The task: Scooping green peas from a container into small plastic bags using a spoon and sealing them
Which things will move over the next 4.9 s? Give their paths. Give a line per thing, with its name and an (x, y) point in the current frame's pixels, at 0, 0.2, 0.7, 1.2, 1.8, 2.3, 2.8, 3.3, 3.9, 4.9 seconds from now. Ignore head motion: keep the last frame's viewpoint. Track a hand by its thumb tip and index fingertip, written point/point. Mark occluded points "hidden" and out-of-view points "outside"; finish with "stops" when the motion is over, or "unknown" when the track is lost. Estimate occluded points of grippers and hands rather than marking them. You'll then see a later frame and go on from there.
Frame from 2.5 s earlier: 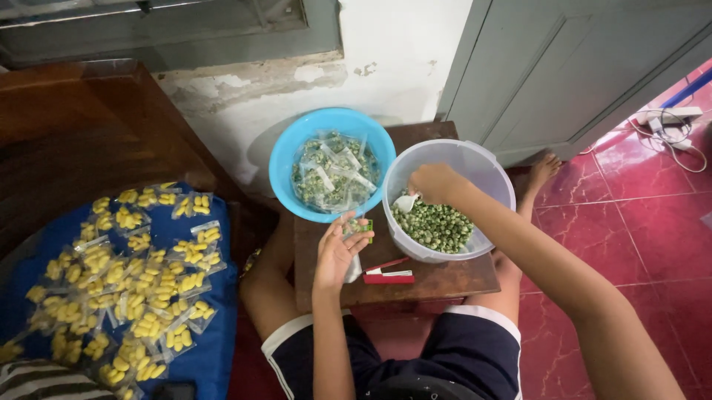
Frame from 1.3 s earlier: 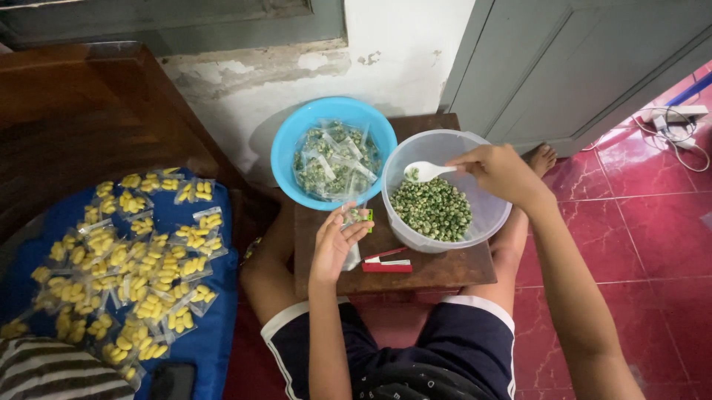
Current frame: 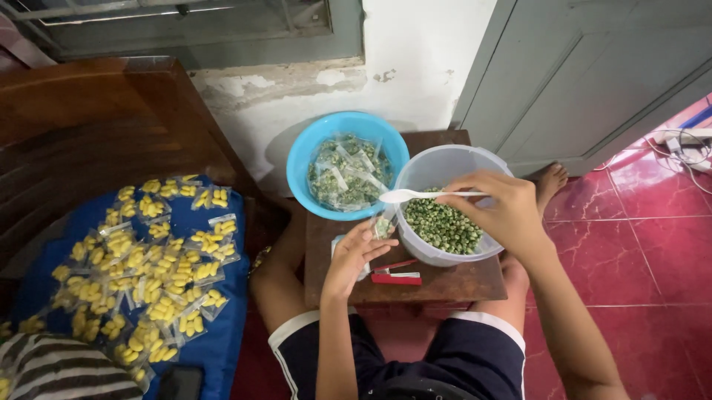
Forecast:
white plastic spoon: (428, 194) (435, 201) (424, 208) (452, 208) (457, 227) (443, 227) (465, 203) (437, 237) (443, 225) (463, 203)
small clear bag of peas: (382, 228) (383, 227) (379, 223) (381, 215) (406, 217) (396, 222) (374, 221) (379, 220) (370, 222) (381, 227)
left hand: (369, 235)/(378, 220) (370, 231)/(382, 217) (373, 218)/(379, 209) (383, 211)/(388, 205) (390, 213)/(400, 202) (400, 229)/(401, 208) (381, 222)/(382, 212) (390, 227)/(380, 207) (384, 223)/(378, 209) (384, 224)/(386, 209)
right hand: (440, 202)/(445, 194) (443, 209)/(455, 189) (440, 205)/(438, 207) (486, 209)/(468, 207) (484, 240)/(469, 230) (463, 240)/(452, 232) (475, 198)/(479, 204) (438, 230)/(435, 228) (449, 213)/(445, 213) (490, 190)/(486, 196)

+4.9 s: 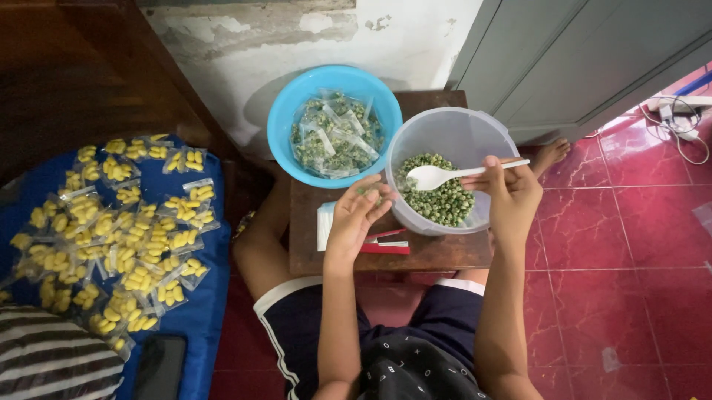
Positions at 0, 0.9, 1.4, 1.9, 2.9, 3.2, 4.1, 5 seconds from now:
white plastic spoon: (461, 172) (458, 161) (431, 168) (472, 149) (425, 207) stops
small clear bag of peas: (372, 196) (375, 204) (378, 202) (365, 189) (393, 192) (405, 194) (415, 214) (411, 213)
left hand: (375, 193)/(378, 176) (373, 197)/(381, 180) (374, 194)/(382, 179) (350, 185)/(367, 171) (370, 190)/(389, 165) (379, 200)/(390, 174) (395, 205)/(393, 185) (398, 207)/(396, 196)
right hand: (491, 158)/(486, 165) (496, 143)/(488, 149) (450, 160)/(452, 160) (506, 150)/(497, 150) (411, 185)/(410, 168) (423, 190)/(421, 183) (435, 203)/(431, 194) (431, 210)/(427, 198)

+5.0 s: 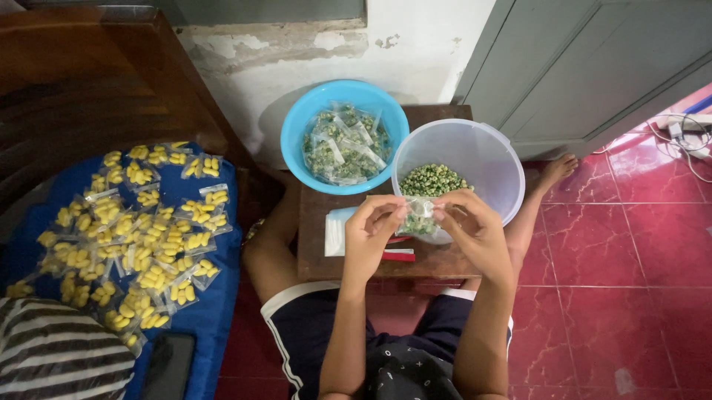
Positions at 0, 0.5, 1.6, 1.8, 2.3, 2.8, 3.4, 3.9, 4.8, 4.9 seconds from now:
small clear bag of peas: (418, 217) (421, 218) (428, 228) (428, 232) (425, 230) (424, 229) (427, 229) (419, 224) (366, 200) (364, 201)
red stapler: (398, 253) (398, 253) (398, 253) (398, 253) (398, 253) (398, 253) (398, 253) (398, 253) (382, 243) (383, 247)
left hand: (406, 210)/(404, 200) (406, 208)/(406, 191) (405, 218)/(415, 217) (401, 222)/(418, 227) (403, 224)/(416, 228) (405, 221)/(417, 225) (415, 228)/(408, 221) (417, 228)/(416, 203) (359, 195)/(357, 189) (355, 194)/(354, 189)
right hand: (438, 214)/(434, 203) (436, 216)/(439, 195) (444, 221)/(446, 218) (446, 226)/(447, 226) (444, 226)/(442, 228) (439, 230)/(441, 223) (443, 231)/(450, 223) (434, 229)/(441, 222) (390, 277)/(381, 253) (393, 270)/(379, 247)

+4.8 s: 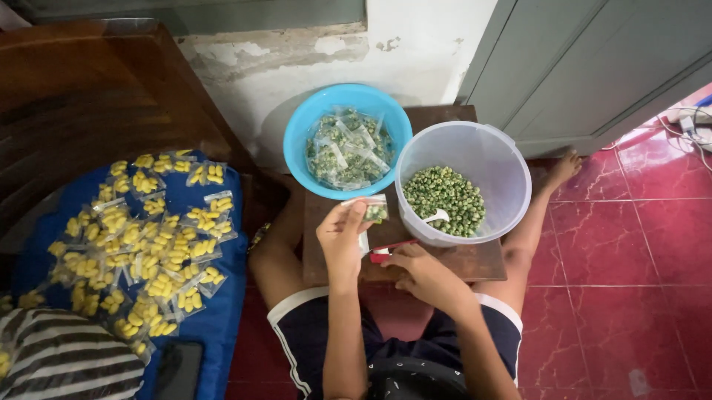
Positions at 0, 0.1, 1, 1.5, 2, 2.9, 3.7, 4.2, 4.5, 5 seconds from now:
small clear bag of peas: (370, 210) (368, 210) (363, 209) (382, 215) (426, 231) (440, 238) (433, 230) (443, 239) stops
red stapler: (387, 254) (388, 257) (388, 262) (474, 232) (482, 219) (488, 216) (492, 225) (482, 236) stops
left hand: (362, 205)/(360, 199) (359, 204)/(358, 199) (353, 204)/(353, 198) (375, 207)/(375, 201) (423, 230)/(423, 224) (444, 245)/(445, 238) (425, 233)/(420, 221) (436, 245)/(428, 238) (440, 242)/(437, 239) (442, 244)/(437, 241)
right hand: (396, 287)/(386, 263) (398, 278)/(385, 255) (384, 265)/(384, 242) (505, 227)/(465, 200) (531, 237)/(499, 194) (535, 213)/(484, 206) (541, 237)/(496, 196) (530, 250)/(485, 211) stops

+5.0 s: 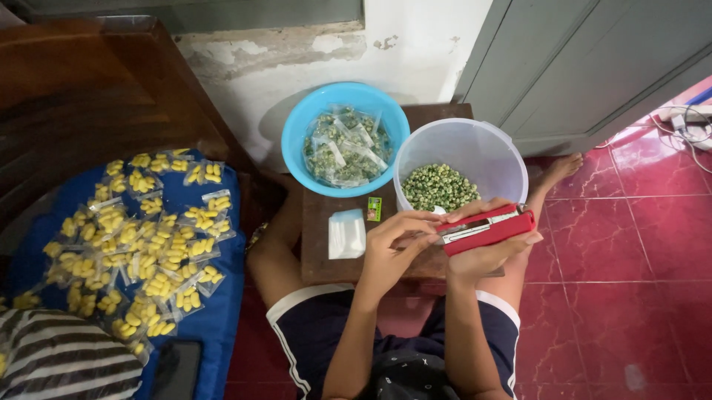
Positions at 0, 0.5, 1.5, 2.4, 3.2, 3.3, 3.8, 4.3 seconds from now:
small clear bag of peas: (447, 234) (434, 238) (379, 199) (375, 202) (342, 147) (342, 146) hidden hidden
red stapler: (487, 229) (480, 233) (432, 274) (380, 253) (390, 248) stops
left hand: (444, 237)/(439, 234) (442, 246)/(440, 241) (371, 203)/(362, 193) (378, 207)/(362, 191) (349, 143)/(321, 126) (343, 148)/(331, 133) (358, 224)/(360, 214) (356, 228)/(360, 227)
right hand: (535, 244)/(486, 209) (533, 244)/(483, 222) (424, 281)/(411, 268) (370, 262)/(374, 244) stops

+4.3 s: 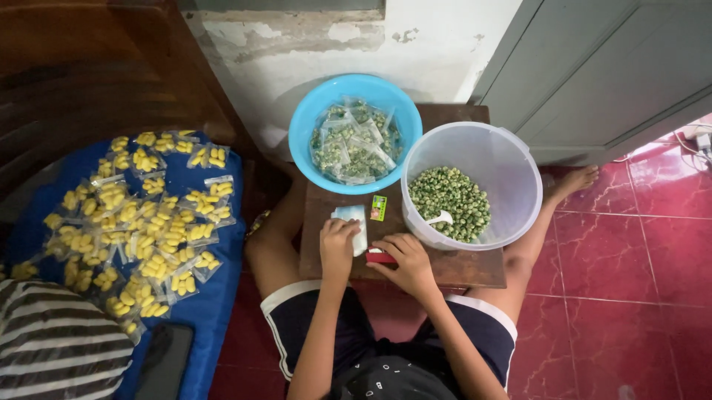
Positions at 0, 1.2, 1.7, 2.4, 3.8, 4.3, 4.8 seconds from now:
small empty clear bag: (350, 228) (400, 246) (422, 206) (419, 191) (412, 193) (418, 205) (417, 209)
left hand: (357, 228)/(361, 227) (399, 270)/(412, 275) (414, 210)/(401, 194) (389, 195)/(399, 185) (389, 199)/(395, 195) (402, 214)/(404, 201) (404, 227)/(405, 217)
right hand: (369, 262)/(375, 244) (412, 259)/(407, 253) (435, 203)/(438, 202) (440, 179)/(434, 192) (426, 188)/(413, 186) (425, 222)/(415, 194) (422, 227)/(412, 204)

